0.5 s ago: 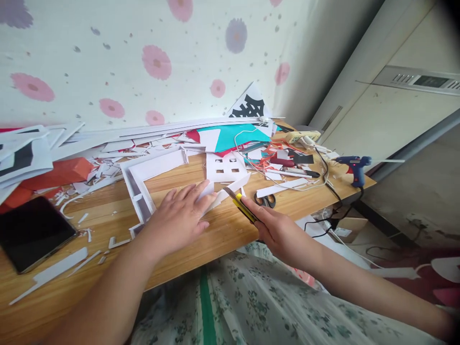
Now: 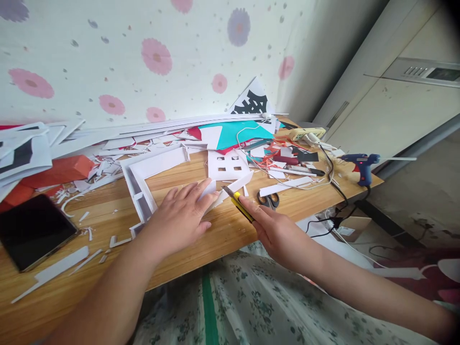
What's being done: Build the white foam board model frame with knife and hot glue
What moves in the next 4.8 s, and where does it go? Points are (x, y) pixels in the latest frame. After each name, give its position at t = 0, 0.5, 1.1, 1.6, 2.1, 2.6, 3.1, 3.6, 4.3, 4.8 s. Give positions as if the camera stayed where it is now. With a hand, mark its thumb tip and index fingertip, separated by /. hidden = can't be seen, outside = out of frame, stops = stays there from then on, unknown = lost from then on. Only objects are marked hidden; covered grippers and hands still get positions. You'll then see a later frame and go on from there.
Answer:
black and yellow utility knife: (244, 208) (242, 207) (239, 207) (239, 208) (237, 209) (271, 177) (262, 164) (266, 177) stops
long white foam board strip: (215, 202) (214, 201) (215, 203) (215, 203) (214, 203) (212, 203) (214, 203) (180, 226) stops
left hand: (204, 218)/(216, 195) (204, 218)/(216, 194) (204, 219)/(216, 195) (205, 218)/(216, 195) (205, 219)/(216, 195) (204, 219)/(216, 196) (202, 218)/(216, 196) (151, 216)/(167, 208) (140, 251)/(144, 244) (141, 255)/(145, 244)
right hand: (258, 226)/(239, 198) (258, 233)/(236, 201) (256, 232)/(233, 202) (254, 232)/(232, 205) (253, 231)/(233, 205) (273, 187)/(264, 167) (254, 179)/(248, 168) (218, 197)/(209, 200) stops

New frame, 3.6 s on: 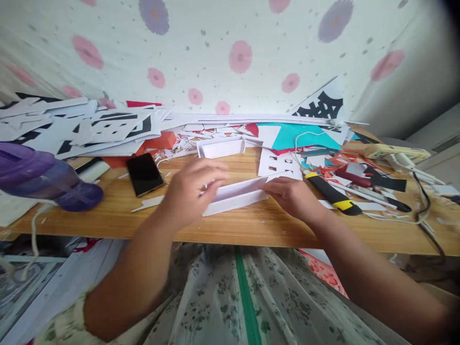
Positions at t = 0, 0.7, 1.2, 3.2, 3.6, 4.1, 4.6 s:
blue hot glue gun: hidden hidden hidden hidden (405, 173) (390, 174) (382, 177)
long white foam board strip: (234, 202) (234, 203) (234, 203) (287, 198) (285, 198) (283, 199) (282, 199)
left hand: (222, 185)/(233, 183) (202, 209)/(206, 206) (201, 212)/(206, 206) (290, 194)/(288, 197) (285, 193)/(285, 196) (282, 191)/(282, 194) (283, 191)/(281, 195)

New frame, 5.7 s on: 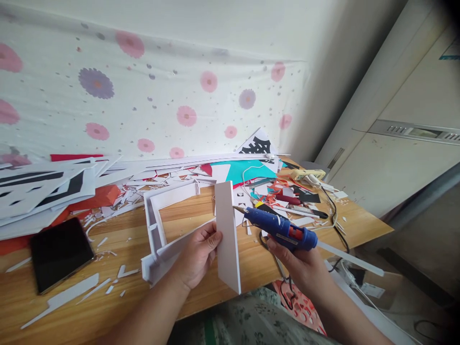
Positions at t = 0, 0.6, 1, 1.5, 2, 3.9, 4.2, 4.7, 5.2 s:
blue hot glue gun: (280, 228) (277, 242) (280, 242) (279, 237) (275, 250) (267, 268) (267, 272) stops
long white foam board strip: (227, 236) (221, 228) (221, 228) (222, 231) hidden (183, 227) (173, 221) (177, 224) (177, 224)
left hand: (226, 232)/(228, 228) (219, 228)/(220, 224) stops
right hand: (269, 240)/(268, 238) (267, 255)/(266, 255) (269, 257)/(268, 246) (267, 248)/(268, 252) (266, 264)/(269, 268) (256, 288)/(264, 298) (256, 293)/(265, 302) (252, 298)/(255, 297) unknown

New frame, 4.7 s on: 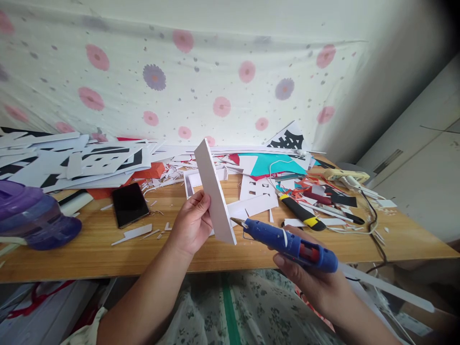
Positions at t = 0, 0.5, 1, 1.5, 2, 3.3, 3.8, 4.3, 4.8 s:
blue hot glue gun: (290, 245) (291, 247) (292, 248) (296, 252) (282, 259) (303, 252) (304, 239) (287, 241) (289, 235)
long white foam board strip: (216, 192) (215, 192) (208, 187) (209, 186) (216, 191) (214, 195) (217, 207) (219, 217) (220, 220)
left hand: (214, 197)/(211, 196) (213, 197)/(211, 195) (206, 190)/(206, 190) (205, 185)/(206, 182) (208, 190)/(213, 184) (208, 193)/(211, 190) (216, 203)/(215, 202) (220, 208)/(221, 209) (221, 209)/(222, 210)

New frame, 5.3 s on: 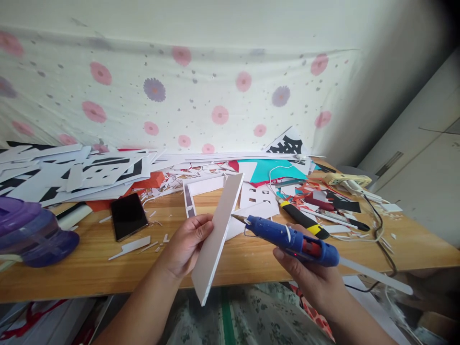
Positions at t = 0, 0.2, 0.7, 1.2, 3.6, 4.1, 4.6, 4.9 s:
blue hot glue gun: (292, 241) (295, 237) (295, 231) (299, 226) (420, 216) (406, 230) stops
long white foam board strip: (218, 238) (217, 239) (217, 243) (218, 245) (200, 206) (203, 215) (216, 239) (219, 236)
left hand: (219, 223)/(221, 223) (218, 224)/(220, 224) (216, 227)/(218, 225) (219, 229)/(221, 230) (196, 205)/(195, 204) (191, 217)/(191, 222) (204, 235)/(202, 243) (202, 236)/(203, 242)
right hand: (276, 248)/(285, 261) (278, 244)/(287, 259) (278, 236)/(284, 249) (280, 233)/(289, 248) (409, 226)/(432, 243) unknown

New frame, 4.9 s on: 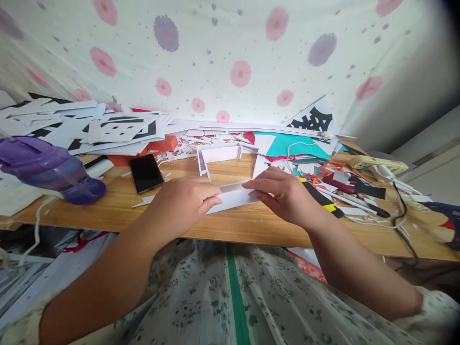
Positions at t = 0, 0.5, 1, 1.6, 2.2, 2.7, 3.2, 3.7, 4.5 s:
left hand: (215, 196)/(215, 202) (191, 201)/(193, 206) (193, 206)/(193, 208) (193, 206)/(194, 208) (180, 204)/(184, 199) (193, 208)/(197, 200) (187, 206)/(194, 204) (186, 208)/(194, 202) (191, 208)/(200, 204)
right hand: (255, 190)/(241, 188) (253, 188)/(246, 187) (254, 192)/(247, 191) (254, 193)/(248, 194) (254, 194)/(248, 196) (253, 195)/(248, 197) (254, 195)/(248, 197) (253, 195)/(248, 197) (260, 191)/(254, 192)

